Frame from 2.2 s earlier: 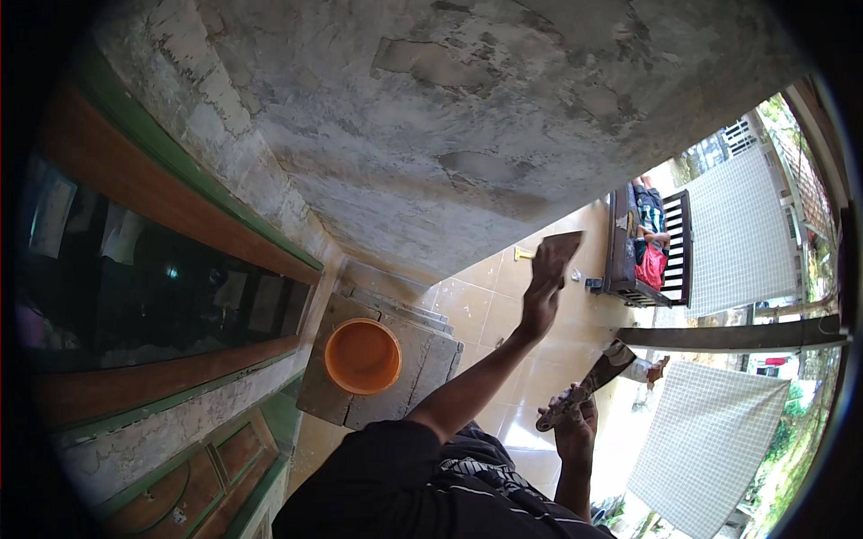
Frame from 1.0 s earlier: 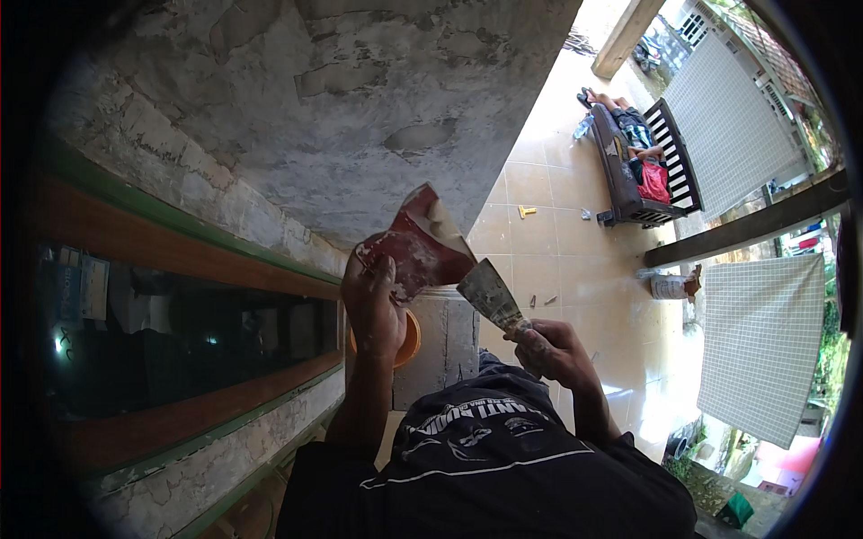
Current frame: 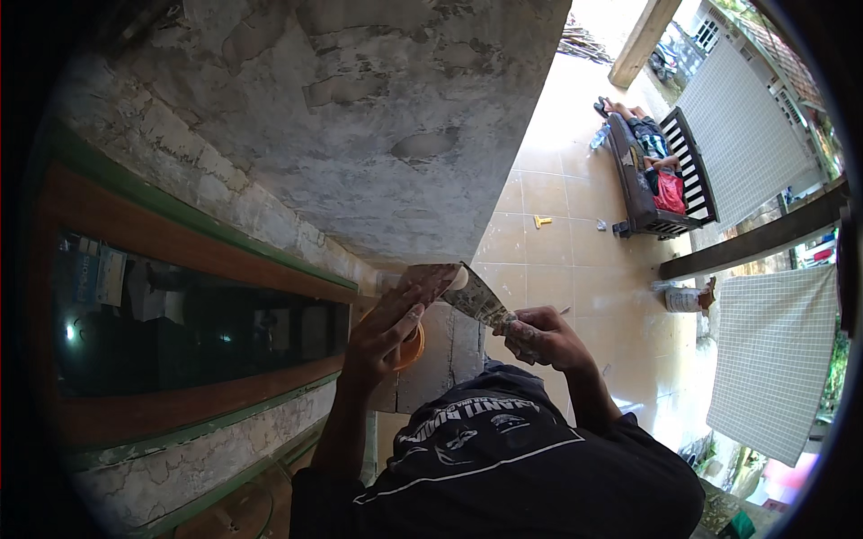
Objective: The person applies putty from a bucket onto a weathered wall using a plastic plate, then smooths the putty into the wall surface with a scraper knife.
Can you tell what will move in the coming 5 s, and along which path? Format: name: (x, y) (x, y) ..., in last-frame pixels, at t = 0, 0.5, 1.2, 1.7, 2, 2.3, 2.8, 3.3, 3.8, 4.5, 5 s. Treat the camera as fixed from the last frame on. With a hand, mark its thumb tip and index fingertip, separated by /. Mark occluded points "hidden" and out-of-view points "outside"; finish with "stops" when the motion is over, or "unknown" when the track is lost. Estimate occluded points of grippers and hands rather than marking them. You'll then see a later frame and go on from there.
red plastic putty spreader: (423, 288) (448, 303) (450, 297) (453, 225) (497, 77) (536, 63) (573, 99) (530, 52) (562, 87) (592, 131) (507, 198)
metal scraper knife: (485, 305) (497, 269) (504, 281) (547, 262) (589, 254) (612, 268) (636, 281) (635, 281) (644, 285) (641, 279) (553, 242)
left hand: (403, 322)/(420, 307) (416, 304)/(415, 284) (410, 293)/(409, 273) (416, 221)/(417, 205) (501, 111)/(477, 77) (576, 93)/(556, 54) (604, 139)/(605, 99) (581, 71)/(562, 29) (591, 131)/(575, 93) (605, 176)/(605, 138) (489, 225)/(481, 205)
right hand: (516, 321)/(503, 337) (521, 301)/(499, 305) (516, 311)/(495, 299) (550, 299)/(533, 282) (586, 287)/(570, 275) (605, 298)/(592, 283) (625, 308)/(615, 295) (625, 313)/(614, 298) (631, 314)/(621, 297) (631, 310)/(620, 294) (585, 275)/(562, 297)

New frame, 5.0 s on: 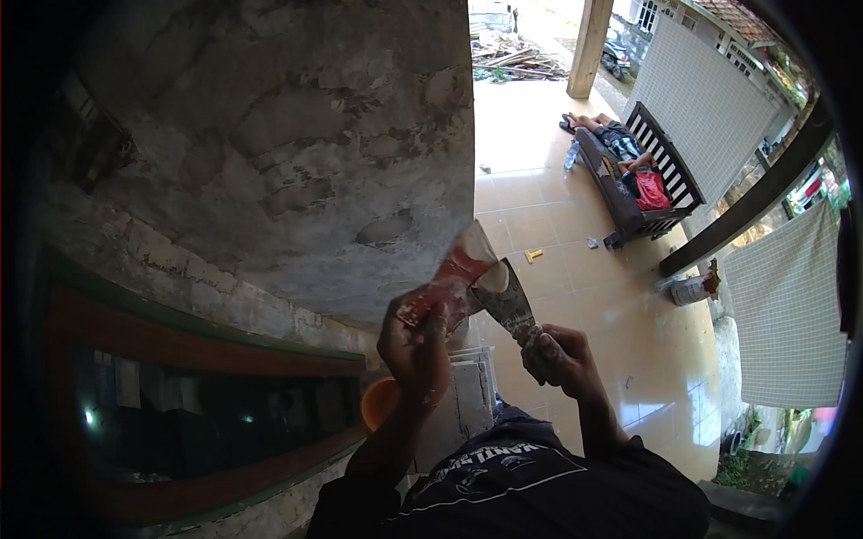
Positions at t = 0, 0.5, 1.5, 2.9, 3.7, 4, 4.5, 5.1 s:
red plastic putty spreader: (452, 280) (436, 372) (403, 320) (358, 44) (387, 65) (325, 60) (331, 54) (298, 239)
metal scraper knife: (511, 307) (469, 298) (506, 316) (529, 297) (542, 301) (539, 300) (536, 301) (459, 336)
left hand: (439, 310)/(428, 294) (401, 366)/(400, 344) (368, 328)/(332, 284) (347, 74)/(363, 107) (357, 74)/(348, 65) (298, 76)/(288, 66) (298, 73)/(286, 58) (291, 225)/(339, 178)
right hand: (546, 333)/(531, 355) (494, 340)/(475, 339) (519, 349)/(500, 339) (544, 330)/(522, 331) (554, 334)/(534, 332) (552, 332)/(532, 330) (549, 335)/(530, 336) (513, 352)/(498, 381)

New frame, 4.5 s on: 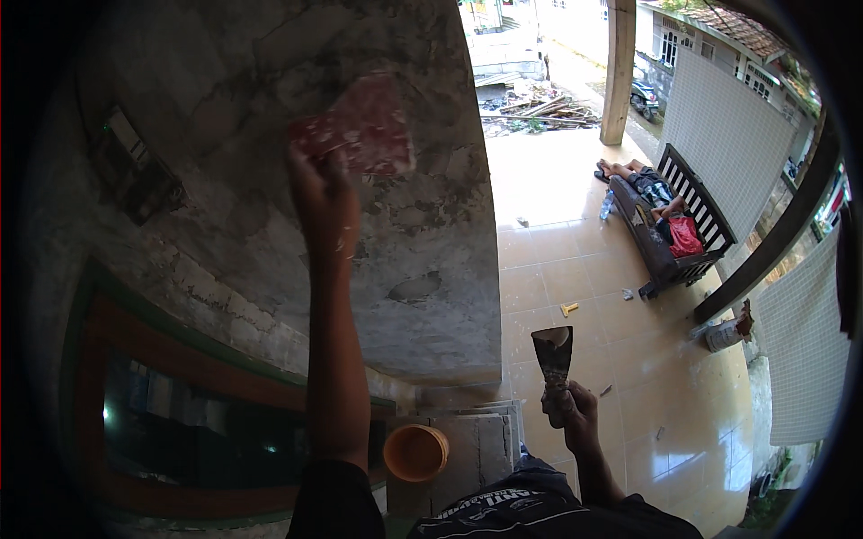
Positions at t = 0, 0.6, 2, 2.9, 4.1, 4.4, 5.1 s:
red plastic putty spreader: (361, 131) (332, 299) (297, 406) (378, 456) (354, 445) (351, 445) (369, 481)
metal scraper knife: (554, 360) (472, 391) (426, 400) (404, 415) (407, 424) (406, 434) (392, 439)
left hand: (333, 148)/(321, 132) (326, 287)/(369, 249) (312, 448)/(312, 416) (352, 460)/(358, 453) (353, 466)/(348, 454) (356, 474)/(351, 458) (348, 487)/(345, 473)
right hand: (564, 392)/(547, 392) (521, 409)/(506, 434) (461, 422)/(439, 440) (437, 428)/(442, 442) (436, 429)/(447, 439) (433, 434)/(443, 447) (425, 437)/(409, 429)

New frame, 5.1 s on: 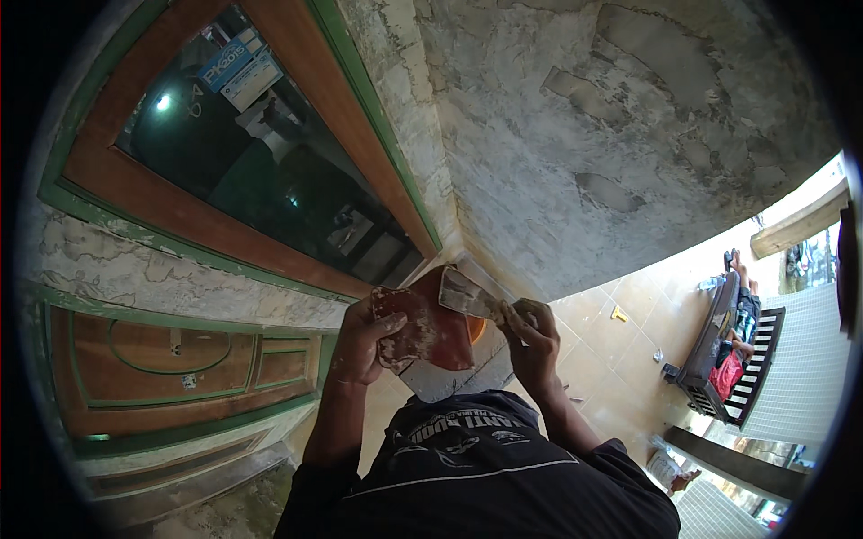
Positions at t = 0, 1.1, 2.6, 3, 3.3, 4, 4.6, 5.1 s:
red plastic putty spreader: (429, 327) (450, 293) (433, 291) (460, 331) (453, 358) (457, 333) (491, 295) (489, 272)
metal scraper knife: (476, 300) (504, 321) (500, 310) (518, 300) (519, 304) (528, 323) (550, 312) (540, 296)
left hand: (401, 319)/(409, 300) (432, 325)/(440, 308) (423, 309)/(429, 292) (436, 337)/(446, 325) (422, 340)/(439, 325) (423, 329)/(432, 306) (460, 272)/(471, 263) (465, 256)/(479, 256)
right hand: (504, 324)/(505, 307) (529, 334)/(517, 349) (529, 338)/(516, 351) (536, 338)/(517, 343) (523, 349)/(514, 333) (544, 342)/(547, 328) (551, 353)/(532, 350) (549, 338)/(528, 336)

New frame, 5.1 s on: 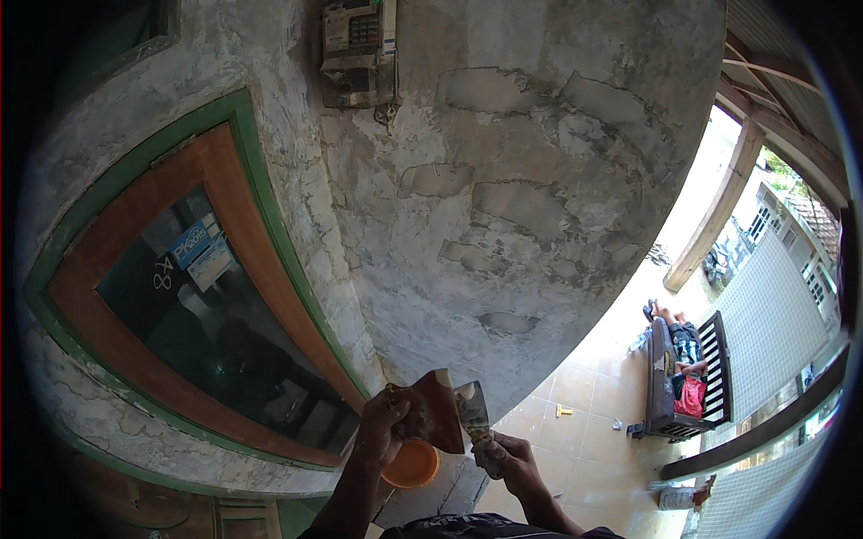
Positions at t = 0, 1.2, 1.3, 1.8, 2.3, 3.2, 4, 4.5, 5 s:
red plastic putty spreader: (429, 410) (500, 152) (500, 153) (489, 148) (537, 202) (533, 318) (485, 387) (473, 403) (452, 419)
metal scraper knife: (475, 416) (562, 410) (568, 411) (569, 414) (577, 415) (575, 411) (547, 378) (519, 393) (507, 404)
left hand: (408, 403)/(418, 400) (520, 189)/(526, 157) (520, 190)/(526, 159) (499, 190)/(504, 163) (542, 243)/(555, 222) (506, 330)/(511, 318) (462, 397)/(472, 383) (445, 404)/(453, 388) (422, 403)/(434, 390)
right hand: (493, 443)/(476, 449) (566, 438)/(548, 444) (572, 439)/(553, 444) (574, 442)/(555, 448) (580, 443)/(561, 448) (588, 439)/(565, 446) (566, 411)/(541, 433) (545, 424)/(523, 443) (524, 427)/(534, 414)

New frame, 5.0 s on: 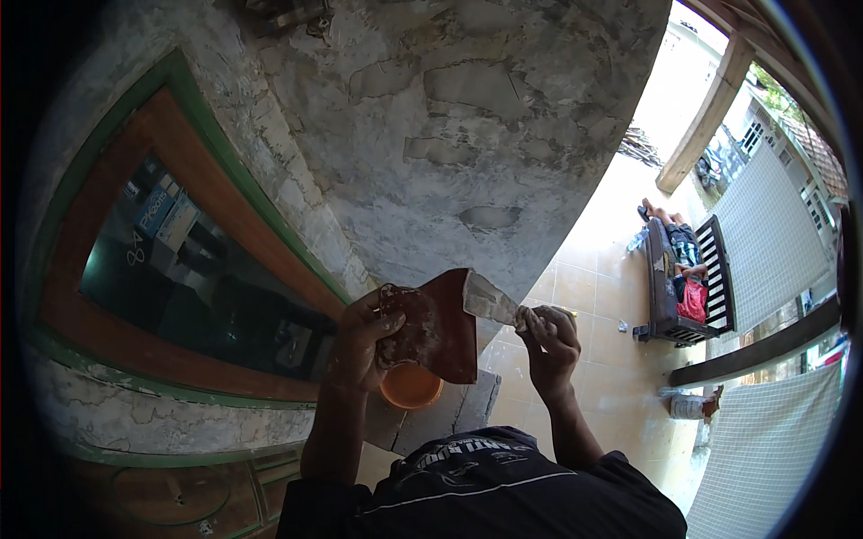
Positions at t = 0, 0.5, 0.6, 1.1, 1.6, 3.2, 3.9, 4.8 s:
red plastic putty spreader: (434, 326) (458, 256) (460, 220) (551, 77) (553, 137) (556, 79) (550, 239) (525, 265)
metal scraper knife: (496, 305) (544, 316) (552, 315) (580, 322) (599, 331) (605, 329) (581, 307) (583, 303)
left hand: (399, 313)/(411, 297) (425, 260)/(433, 239) (436, 233)/(440, 214) (574, 118)/(585, 91) (564, 168)/(581, 149) (569, 128)/(588, 100) (520, 253)/(520, 237) (496, 256)/(507, 244)
right hand: (518, 329)/(526, 314) (549, 349)/(560, 331) (556, 351)/(566, 332) (579, 356)/(587, 340) (593, 364)/(602, 348) (597, 364)/(606, 349) (600, 341)/(579, 344) (589, 336)/(600, 321)

